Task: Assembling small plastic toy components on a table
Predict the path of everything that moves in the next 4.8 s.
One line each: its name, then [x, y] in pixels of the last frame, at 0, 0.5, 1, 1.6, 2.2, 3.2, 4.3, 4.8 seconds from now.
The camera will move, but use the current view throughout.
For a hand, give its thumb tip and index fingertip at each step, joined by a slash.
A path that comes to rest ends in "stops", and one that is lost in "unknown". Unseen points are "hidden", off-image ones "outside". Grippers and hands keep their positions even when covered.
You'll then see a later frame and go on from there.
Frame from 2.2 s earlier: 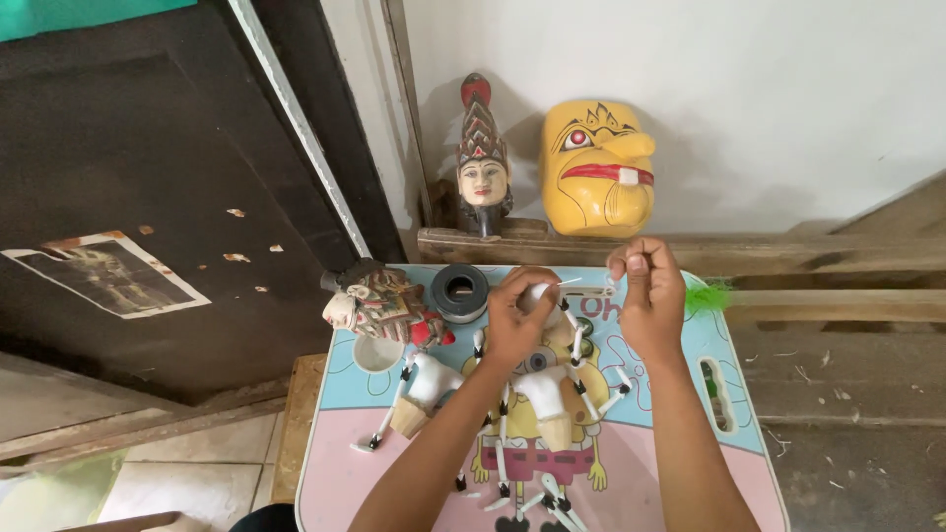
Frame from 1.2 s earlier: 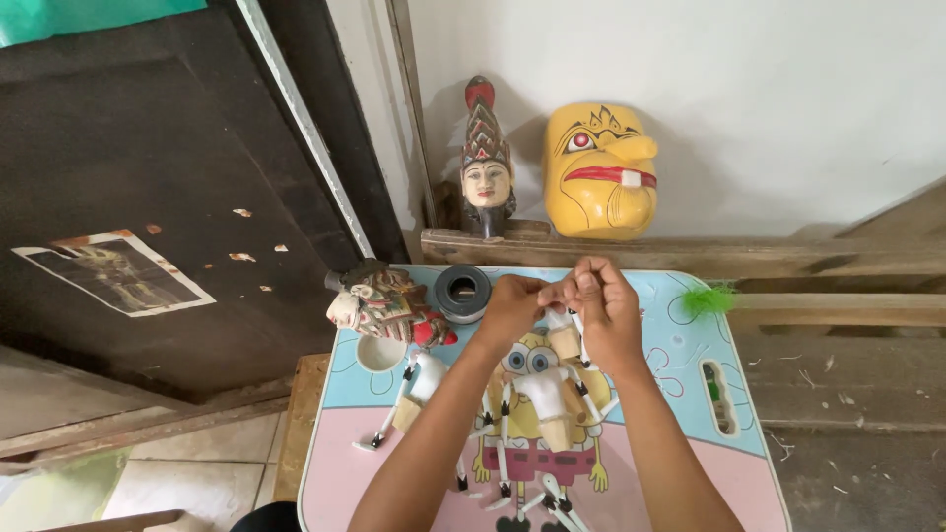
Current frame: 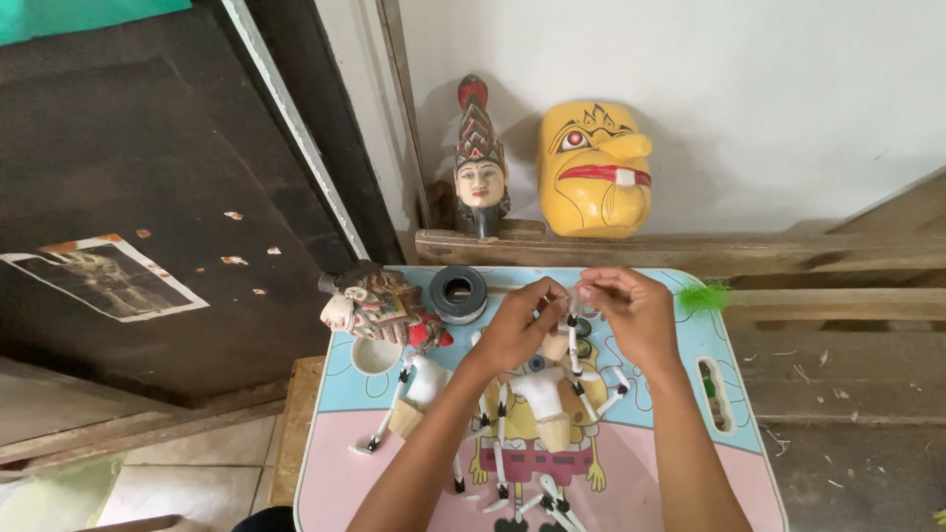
left hand: [560, 300]/[568, 307] [561, 300]/[568, 308] [560, 300]/[567, 306] [550, 294]/[554, 294] [555, 297]/[558, 297] [552, 300]/[554, 297] [556, 300]/[556, 300] [547, 294]/[548, 288]

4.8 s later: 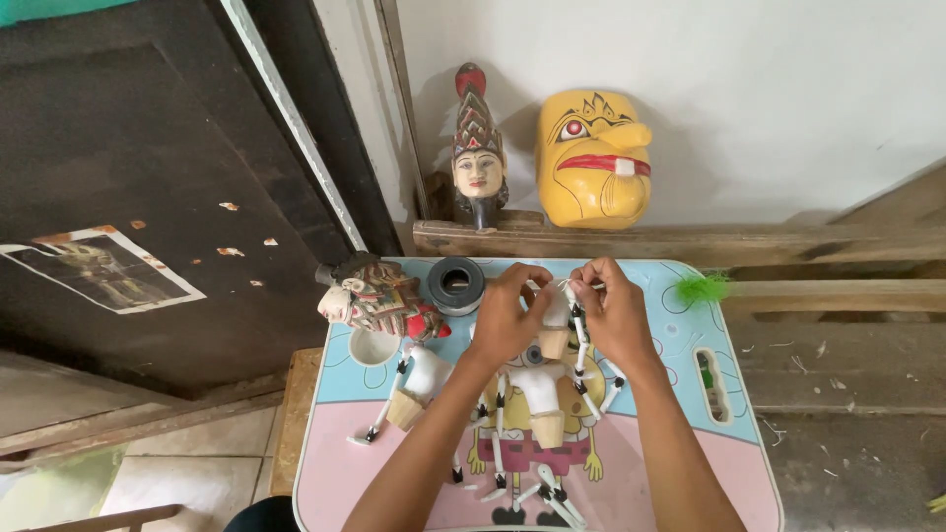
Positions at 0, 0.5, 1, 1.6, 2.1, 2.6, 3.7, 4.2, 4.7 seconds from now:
left hand: [547, 287]/[547, 281] [551, 288]/[552, 288] [558, 295]/[556, 294] [552, 295]/[551, 293] [549, 292]/[553, 279] [553, 289]/[560, 287] [514, 264]/[525, 270] [507, 260]/[519, 267] [509, 259]/[522, 261]
right hand: [578, 281]/[587, 283] [574, 284]/[582, 286] [573, 282]/[583, 284] [573, 286]/[583, 290] [574, 285]/[584, 289] [572, 287]/[582, 288] [563, 292]/[574, 290] [563, 296]/[557, 287] [555, 294]/[551, 286]

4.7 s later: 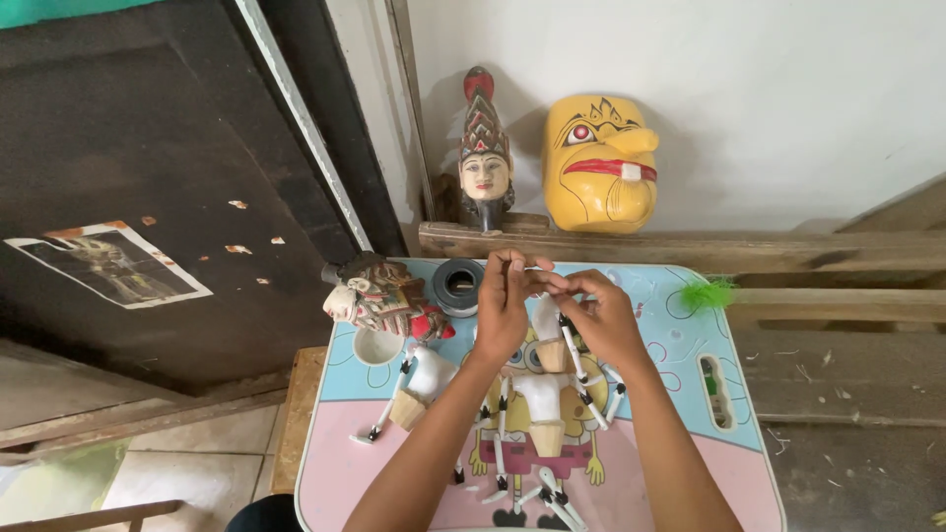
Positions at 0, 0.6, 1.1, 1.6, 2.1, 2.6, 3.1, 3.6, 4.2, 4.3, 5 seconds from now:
left hand: [515, 261]/[528, 264] [501, 261]/[513, 259] [505, 260]/[513, 261] [515, 261]/[524, 262] [513, 256]/[522, 255] [513, 255]/[521, 256] [578, 306]/[552, 266] [549, 294]/[553, 287] [534, 281]/[532, 272] [540, 287]/[534, 276] [585, 323]/[563, 296]
right hand: [560, 297]/[556, 289] [553, 298]/[550, 299] [554, 299]/[551, 301] [566, 295]/[554, 293] [556, 304]/[556, 297] [562, 293]/[558, 287] [582, 283]/[574, 278] [595, 281]/[589, 283] [612, 282]/[616, 276] [624, 270]/[634, 263] [606, 272]/[606, 263]

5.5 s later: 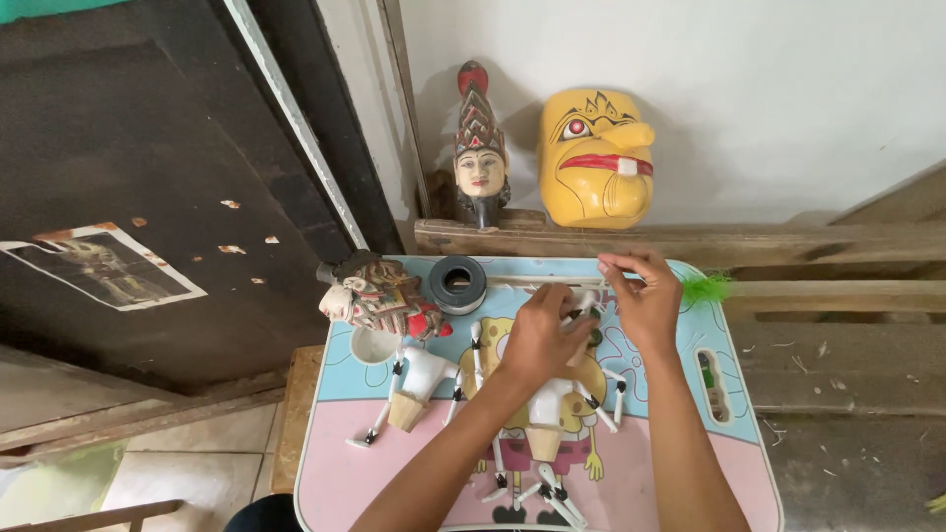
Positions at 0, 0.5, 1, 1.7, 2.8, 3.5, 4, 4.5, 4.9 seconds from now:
white puppet torso with wooden base and strung jointed arms: [575, 325] [581, 324] [588, 322] [576, 324] [573, 324] [567, 324] [565, 321] [561, 305] [568, 298]
left hand: [589, 324]/[572, 303] [594, 328]/[592, 308] [587, 321]/[577, 290] [572, 298]/[549, 262] [548, 293]/[558, 293] [553, 288]/[555, 287] [555, 289]/[558, 289] [540, 281]/[543, 279] [534, 280]/[540, 279]
right hand: [604, 265]/[605, 255] [605, 270]/[602, 261] [605, 273]/[600, 264] [599, 275]/[599, 264] [565, 292]/[563, 282] [564, 286]/[562, 283] [562, 287]/[561, 284] [551, 322]/[558, 283] [568, 315]/[573, 278]

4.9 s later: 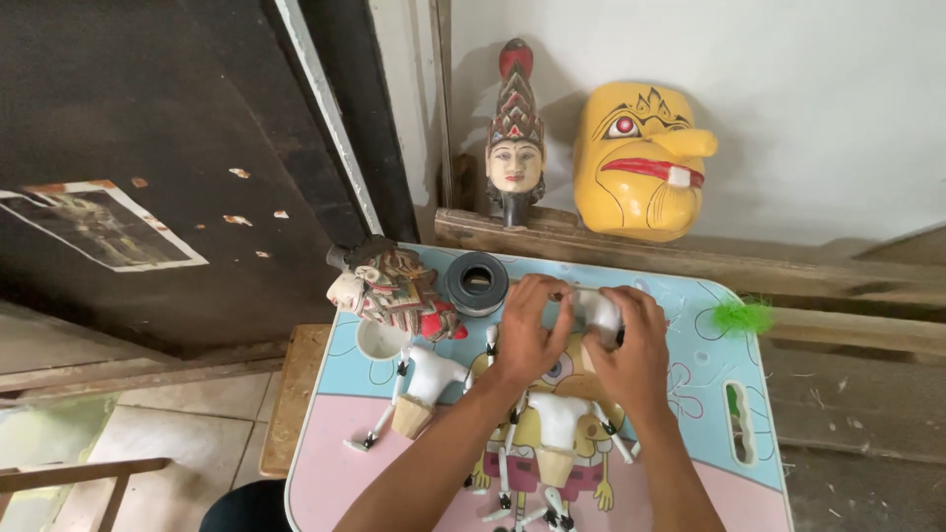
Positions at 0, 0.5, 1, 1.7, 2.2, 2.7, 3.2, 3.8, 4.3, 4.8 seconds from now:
white puppet torso with wooden base and strung jointed arms: [599, 316] [606, 307] [609, 308] [607, 321] [602, 339] [602, 338] [607, 336] [610, 330] [617, 319] [619, 316]
left hand: [565, 295]/[573, 295] [570, 296]/[575, 295] [573, 298]/[576, 292] [584, 306]/[594, 305] [591, 308]/[596, 306] [590, 308]/[595, 306] [590, 308]/[593, 307] [593, 309]/[603, 308] [585, 305]/[588, 300] [584, 304]/[584, 300]
right hand: [594, 333]/[605, 294] [601, 317]/[618, 281] [603, 316]/[613, 282] [598, 314]/[598, 296] [600, 310]/[597, 305] [596, 311]/[596, 307] [600, 310]/[601, 309] [606, 306]/[607, 307] [600, 317]/[614, 292] [609, 313]/[619, 288]

